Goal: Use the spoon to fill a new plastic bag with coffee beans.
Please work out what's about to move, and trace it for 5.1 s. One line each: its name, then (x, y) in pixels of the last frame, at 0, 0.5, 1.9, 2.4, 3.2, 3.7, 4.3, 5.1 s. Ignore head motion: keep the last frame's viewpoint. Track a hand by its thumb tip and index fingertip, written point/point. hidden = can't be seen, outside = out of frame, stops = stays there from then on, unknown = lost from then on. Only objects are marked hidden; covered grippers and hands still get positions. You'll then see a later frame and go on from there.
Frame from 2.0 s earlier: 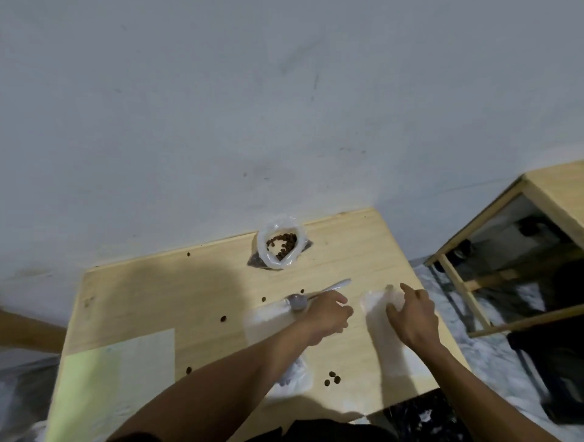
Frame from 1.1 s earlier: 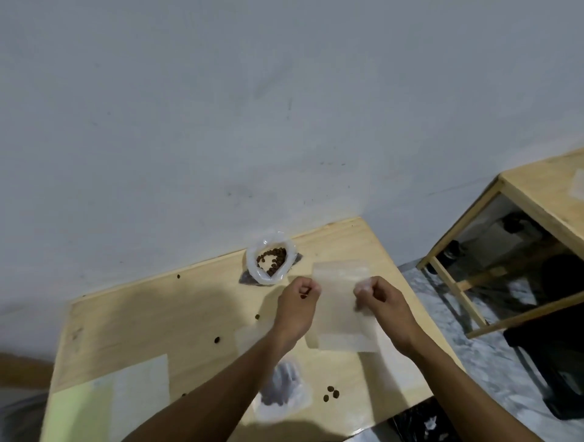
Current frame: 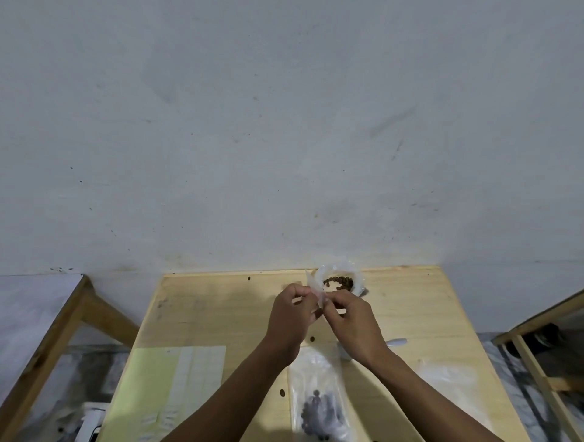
metal spoon: (388, 344) (388, 344) (388, 344) (388, 344) (359, 349) (371, 276) (353, 273) (369, 266)
clear zip plastic bag: (316, 293) (312, 299) (327, 314) (327, 318) (296, 307) (295, 300) (331, 313) (313, 298)
left hand: (316, 298)/(317, 299) (317, 299)/(309, 313) (332, 336)/(314, 294) (332, 340)/(314, 302) (305, 323)/(284, 297) (302, 313)/(283, 289) (331, 332)/(322, 297) (314, 319)/(301, 291)
right hand: (323, 299)/(311, 303) (328, 303)/(323, 314) (352, 300)/(341, 300) (347, 305)/(340, 308) (372, 351)/(370, 355) (388, 273)/(382, 267) (370, 265)/(362, 269) (402, 268)/(392, 266)

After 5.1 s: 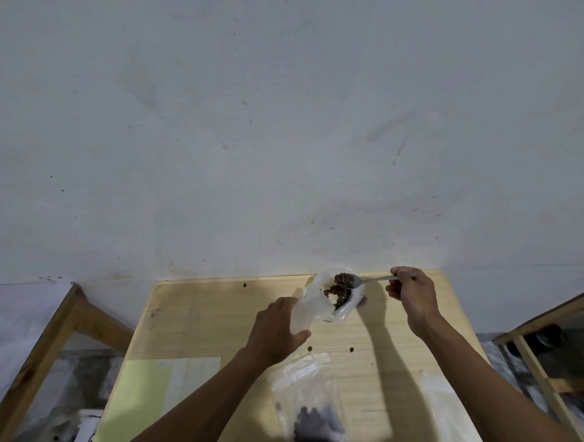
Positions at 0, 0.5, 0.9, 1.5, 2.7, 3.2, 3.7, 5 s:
metal spoon: (367, 280) (346, 287) (358, 274) (346, 310) (351, 286) (341, 279) (359, 353) (363, 367)
clear zip plastic bag: (310, 307) (312, 307) (300, 311) (301, 310) (308, 303) (302, 307) (284, 327) (319, 308)
left hand: (311, 330)/(298, 300) (314, 327)/(301, 294) (302, 331)/(288, 301) (302, 327)/(288, 296) (309, 324)/(295, 291) (308, 329)/(292, 297) (292, 350)/(276, 323) (299, 293)/(301, 284)
right hand: (402, 276)/(392, 274) (367, 273)/(357, 279) (382, 266)/(370, 265) (363, 307)/(351, 307) (379, 275)/(367, 277) (375, 269)/(362, 267) (398, 345)/(385, 346) (343, 286)/(336, 288)

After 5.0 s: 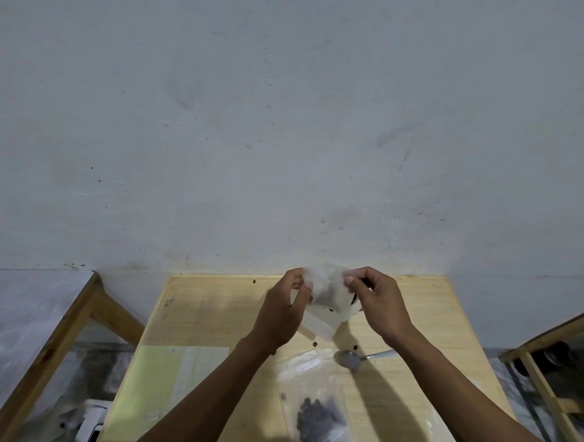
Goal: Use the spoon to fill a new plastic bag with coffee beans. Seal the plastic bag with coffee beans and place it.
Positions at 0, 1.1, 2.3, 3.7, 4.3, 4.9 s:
clear zip plastic bag: (327, 299) (319, 314) (312, 404) (312, 397) stops
clear zip plastic bag: (438, 424) (438, 424) (438, 424) (438, 424) (426, 375) (338, 290)
left hand: (308, 284)/(311, 276) (302, 290)/(301, 294) (290, 392)/(285, 378) (440, 413)/(433, 405) (398, 354)/(402, 350) (321, 273)/(332, 283)
right hand: (350, 279)/(344, 281) (320, 290)/(323, 294) (328, 372)/(325, 365) (460, 414)/(483, 414) (443, 363)/(445, 370) (344, 311)/(333, 289)

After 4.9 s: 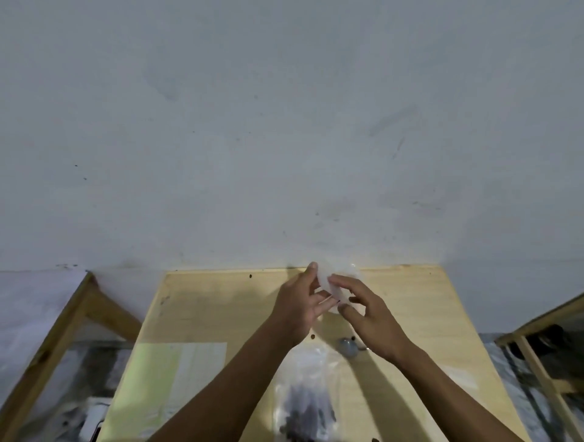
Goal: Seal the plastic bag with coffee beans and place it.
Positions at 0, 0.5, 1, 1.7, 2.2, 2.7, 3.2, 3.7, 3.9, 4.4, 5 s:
metal spoon: (356, 348) (356, 348) (356, 348) (356, 348) (356, 348) (360, 350) (358, 301) (354, 274) (356, 269) (354, 293) (356, 289)
clear zip plastic bag: (332, 284) (333, 283) (332, 290) (339, 302) (334, 308) (290, 300) (281, 302) (325, 304) (339, 318) (348, 321) (336, 315)
left hand: (316, 266)/(328, 275) (333, 285)/(334, 289) (327, 288)/(325, 298) (341, 308)/(329, 285) (337, 332)/(318, 297) (299, 321)/(277, 296) (288, 321)/(268, 297) (323, 332)/(314, 294) (333, 342)/(331, 305) (342, 346)/(339, 309) (331, 341)/(324, 304)
right hand: (340, 303)/(329, 282) (337, 284)/(329, 281) (342, 289)/(345, 308) (361, 286)/(352, 289) (353, 296)/(348, 303) (373, 352)/(370, 350) (389, 320)/(372, 310) (366, 263)/(366, 264) (368, 257)/(361, 262) (377, 279)/(370, 281) (384, 291)/(374, 285)

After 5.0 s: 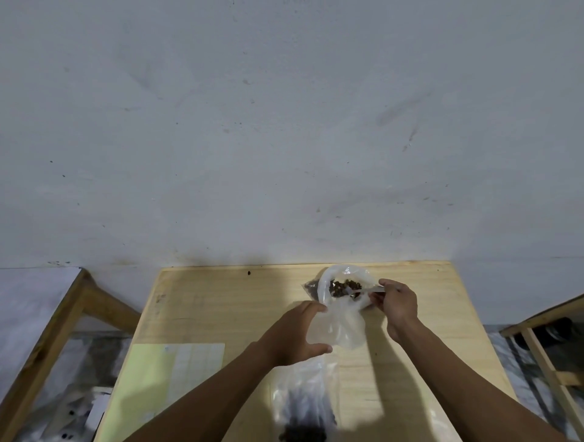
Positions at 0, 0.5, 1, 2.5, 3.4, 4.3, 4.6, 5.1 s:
metal spoon: (360, 291) (378, 283) (363, 280) (354, 295) (360, 287) (360, 288) (355, 303) (369, 288)
clear zip plastic bag: (338, 324) (323, 300) (322, 302) (337, 321) (312, 296) (314, 309) (323, 311) (309, 307)
left hand: (332, 346)/(326, 306) (320, 325)/(305, 290) (321, 327)/(306, 294) (331, 343)/(325, 305) (314, 321)/(297, 287) (314, 334)/(303, 300) (320, 333)/(309, 301) (310, 333)/(296, 300)
right hand: (389, 291)/(379, 285) (414, 269)/(404, 265) (389, 265)/(377, 262) (378, 299)/(367, 295) (399, 269)/(385, 274) (385, 282)/(374, 281) (384, 299)/(370, 299) (411, 285)/(397, 281)

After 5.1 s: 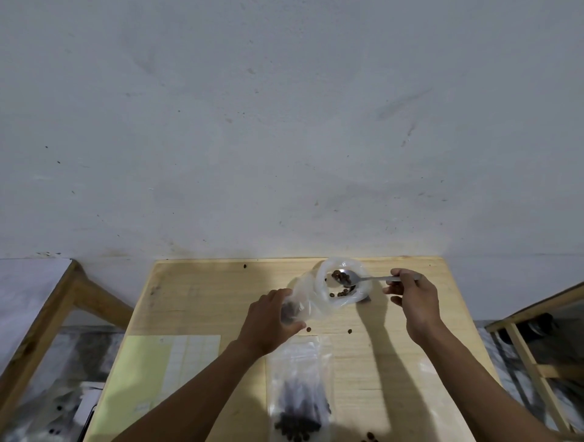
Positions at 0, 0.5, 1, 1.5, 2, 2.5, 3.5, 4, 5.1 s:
metal spoon: (367, 279) (357, 275) (375, 353) (372, 359) stops
clear zip plastic bag: (305, 299) (306, 294) (289, 304) (307, 293) (326, 299) (323, 317) (320, 314) (310, 309) (302, 316)
left hand: (306, 324)/(292, 292) (311, 319)/(294, 285) (298, 327)/(277, 294) (317, 318)/(296, 281) (321, 285)/(315, 268) (307, 271)/(308, 277) (296, 274)/(303, 279) (303, 281)/(301, 290) (277, 281)/(276, 293)
right hand: (405, 278)/(391, 274) (396, 262)/(382, 264) (408, 326)/(397, 333) (400, 312)/(400, 314) (350, 277)/(344, 285) (338, 277)/(341, 282) (326, 277)/(328, 283) (321, 287)/(326, 292) (311, 301)/(314, 307)

